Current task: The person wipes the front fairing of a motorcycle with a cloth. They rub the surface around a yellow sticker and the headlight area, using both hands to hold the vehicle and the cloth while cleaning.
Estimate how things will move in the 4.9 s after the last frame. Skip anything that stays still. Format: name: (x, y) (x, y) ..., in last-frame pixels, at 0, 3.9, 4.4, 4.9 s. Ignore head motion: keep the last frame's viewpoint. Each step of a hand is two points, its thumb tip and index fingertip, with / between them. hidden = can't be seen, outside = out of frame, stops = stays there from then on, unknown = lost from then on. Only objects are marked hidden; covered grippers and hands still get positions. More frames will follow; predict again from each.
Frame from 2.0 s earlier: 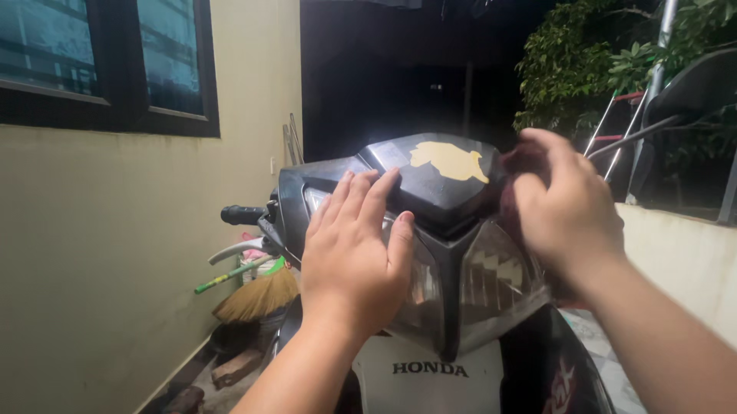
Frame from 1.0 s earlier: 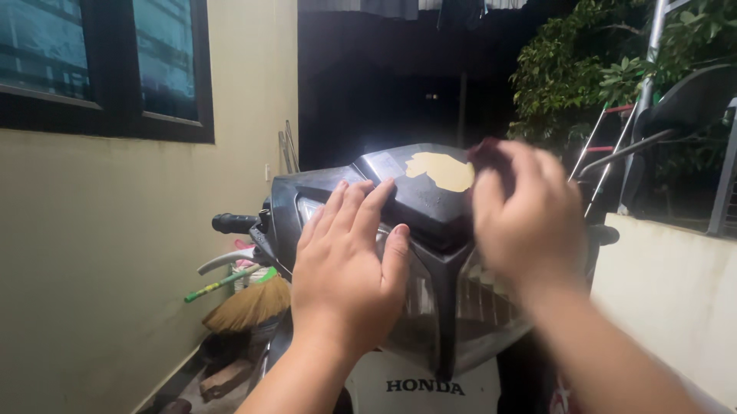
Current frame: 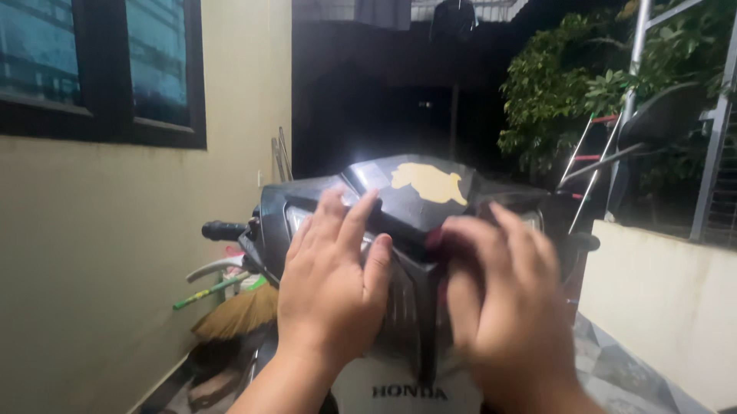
dark red cloth: (451, 253) (466, 273) (468, 281) (479, 244)
right hand: (471, 268)/(469, 224) (471, 299)/(465, 261) (481, 295)/(472, 261) (492, 270)/(480, 239)

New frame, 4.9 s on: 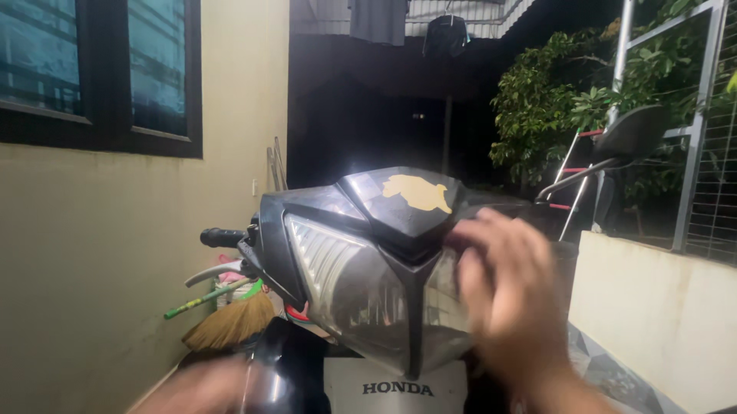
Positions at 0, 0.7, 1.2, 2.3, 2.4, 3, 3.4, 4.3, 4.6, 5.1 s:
dark red cloth: (458, 247) (406, 263) (395, 270) (470, 213) (480, 203) (429, 254) (459, 199) (465, 202) (475, 214) (483, 206)
right hand: (470, 272)/(460, 243) (425, 279)/(425, 237) (405, 296)/(398, 252) (483, 232)/(469, 202) (488, 224)/(480, 199) (446, 275)/(437, 236) (456, 222)/(483, 190) (458, 236)/(473, 207) (490, 232)/(479, 211) (486, 221)/(491, 210)

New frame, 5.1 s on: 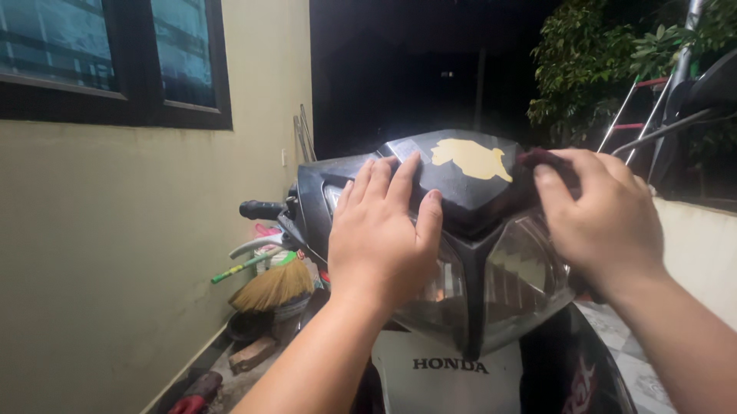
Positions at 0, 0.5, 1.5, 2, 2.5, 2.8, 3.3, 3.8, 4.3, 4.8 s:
dark red cloth: (541, 164) (522, 185) (470, 229) (471, 264) (514, 206) (468, 248) (500, 325) (534, 296) (549, 235) (536, 187)
right hand: (547, 181)/(548, 169) (530, 212)/(526, 186) (501, 249)/(496, 213) (491, 287)/(488, 257) (529, 232)/(523, 215) (495, 266)/(489, 232) (504, 327)/(506, 301) (518, 304)/(541, 282) (540, 257)/(545, 229) (554, 197)/(530, 188)

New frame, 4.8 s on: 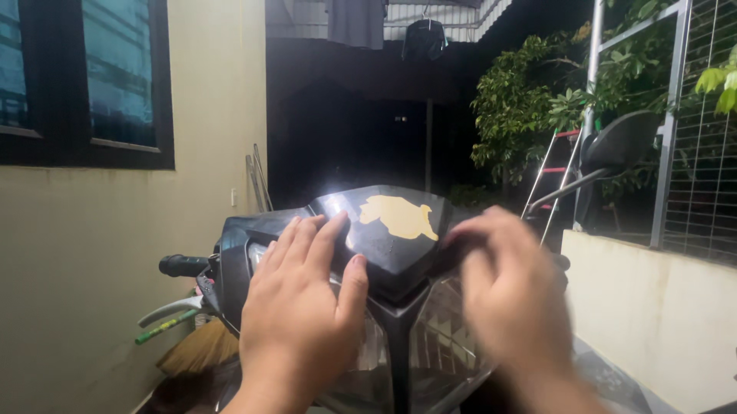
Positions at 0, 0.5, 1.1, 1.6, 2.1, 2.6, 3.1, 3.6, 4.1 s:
dark red cloth: (461, 247) (415, 304) (495, 239) (507, 237) (495, 232) (483, 234) (466, 241) (396, 296) (406, 285)
right hand: (477, 258)/(456, 248) (416, 303)/(427, 290) (480, 261)/(481, 266) (479, 246)/(485, 242) (476, 238)/(481, 209) (472, 247)/(475, 210) (467, 251)/(473, 218) (414, 292)/(424, 237) (417, 302)/(423, 239)

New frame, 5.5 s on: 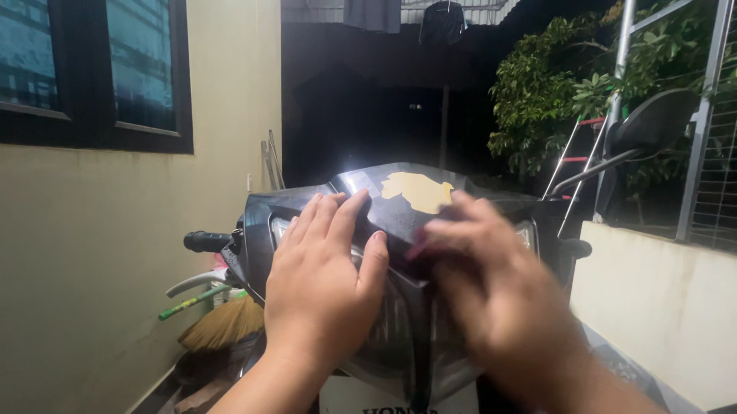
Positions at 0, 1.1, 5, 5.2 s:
dark red cloth: (428, 247) (509, 218) (509, 203) (478, 238)
left hand: (383, 243)/(367, 199) (382, 244)/(367, 201) (306, 344)/(308, 328) (366, 271)/(373, 235)
right hand: (452, 269)/(441, 231) (518, 245)/(505, 220) (508, 216)/(500, 203) (500, 267)/(479, 237)

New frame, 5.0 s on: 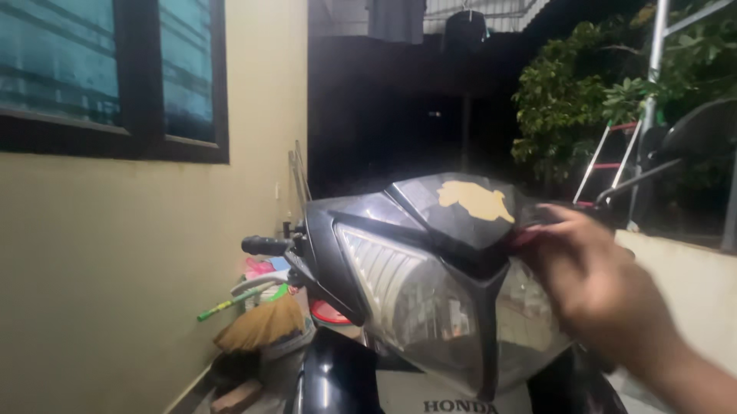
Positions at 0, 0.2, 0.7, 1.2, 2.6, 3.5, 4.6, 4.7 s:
dark red cloth: (527, 241) (499, 276) (420, 328) (438, 313) (474, 283) (460, 305) (564, 341) hidden
left hand: (327, 393)/(332, 375) (396, 313)/(397, 274) (404, 282)/(393, 231) (404, 281)/(394, 229) (410, 283)/(397, 230) (407, 285)/(394, 228) (411, 282)/(399, 224) (412, 282)/(400, 224)
right hand: (528, 254)/(518, 241) (523, 307)/(500, 275) (437, 361)/(422, 323) (454, 346)/(439, 275) (505, 307)/(478, 255) (488, 321)/(465, 266) (559, 331)/(590, 303) unknown

